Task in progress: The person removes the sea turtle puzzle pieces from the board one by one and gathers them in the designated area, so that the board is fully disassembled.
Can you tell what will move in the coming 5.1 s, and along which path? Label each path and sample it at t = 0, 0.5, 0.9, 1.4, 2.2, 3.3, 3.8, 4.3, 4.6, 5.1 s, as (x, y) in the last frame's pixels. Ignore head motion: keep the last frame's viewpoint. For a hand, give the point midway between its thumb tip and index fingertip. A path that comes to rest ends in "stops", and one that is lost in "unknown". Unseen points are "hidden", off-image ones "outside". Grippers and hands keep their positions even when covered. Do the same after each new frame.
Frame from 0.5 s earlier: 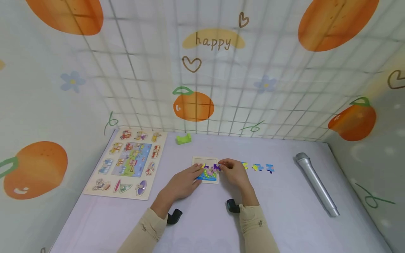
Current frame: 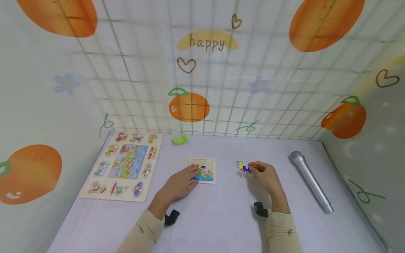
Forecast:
purple puzzle piece: (246, 169) (266, 179) stops
right hand: (248, 167) (270, 177) (272, 177) (272, 178) (269, 179) (272, 180) (270, 176) (237, 167) (217, 165) (204, 167)

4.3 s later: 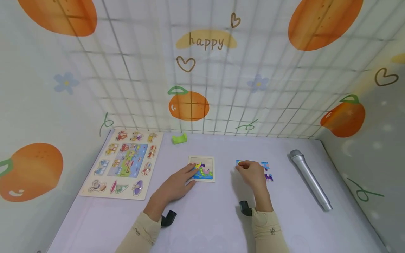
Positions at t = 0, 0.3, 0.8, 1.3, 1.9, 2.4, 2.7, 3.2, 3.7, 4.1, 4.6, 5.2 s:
green, yellow and purple puzzle piece: (202, 169) (202, 169) (202, 169) (201, 168) (201, 167) (200, 167) (201, 168) (210, 168) (230, 170) (250, 172) (254, 176) (255, 177)
right hand: (236, 165) (217, 164) (204, 166) (202, 166) (202, 165) (203, 164) (203, 164) (213, 165) (232, 166) (251, 171) (257, 174) (257, 175)

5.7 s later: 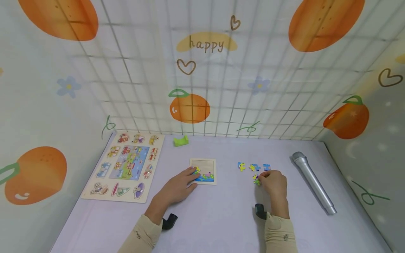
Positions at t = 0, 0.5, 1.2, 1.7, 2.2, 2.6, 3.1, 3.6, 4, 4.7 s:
right hand: (259, 177) (258, 178) (255, 176) (234, 173) (211, 170) (200, 169) stops

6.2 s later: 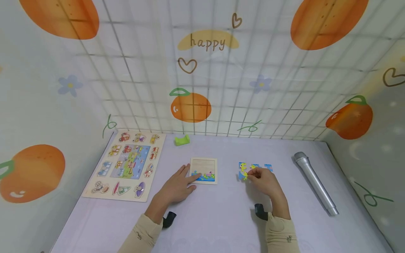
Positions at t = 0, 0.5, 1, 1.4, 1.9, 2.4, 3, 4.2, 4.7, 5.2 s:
right hand: (247, 176) (248, 179) (248, 180) (248, 180) (247, 179) (247, 179) (243, 177) (209, 173) stops

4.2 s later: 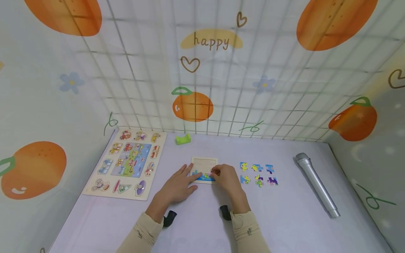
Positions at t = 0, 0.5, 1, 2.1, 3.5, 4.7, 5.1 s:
pink and blue corner puzzle piece: (212, 176) (212, 176) (212, 175) (224, 176) (277, 193) stops
right hand: (210, 173) (210, 175) (210, 176) (224, 173) (278, 191) stops

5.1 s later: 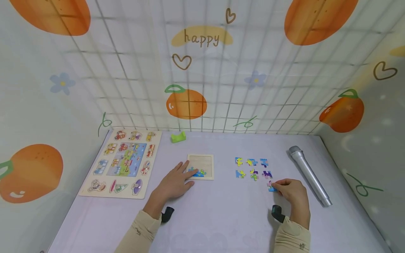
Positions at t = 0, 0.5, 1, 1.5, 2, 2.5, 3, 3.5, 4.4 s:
blue and green puzzle piece: (201, 174) (201, 174) (201, 174) (201, 174) (201, 174) (201, 173) (201, 173) (200, 173) (214, 176)
right hand: (273, 185) (272, 186) (268, 180) (236, 170) (206, 172) (201, 174) (201, 173) (203, 171) (216, 172)

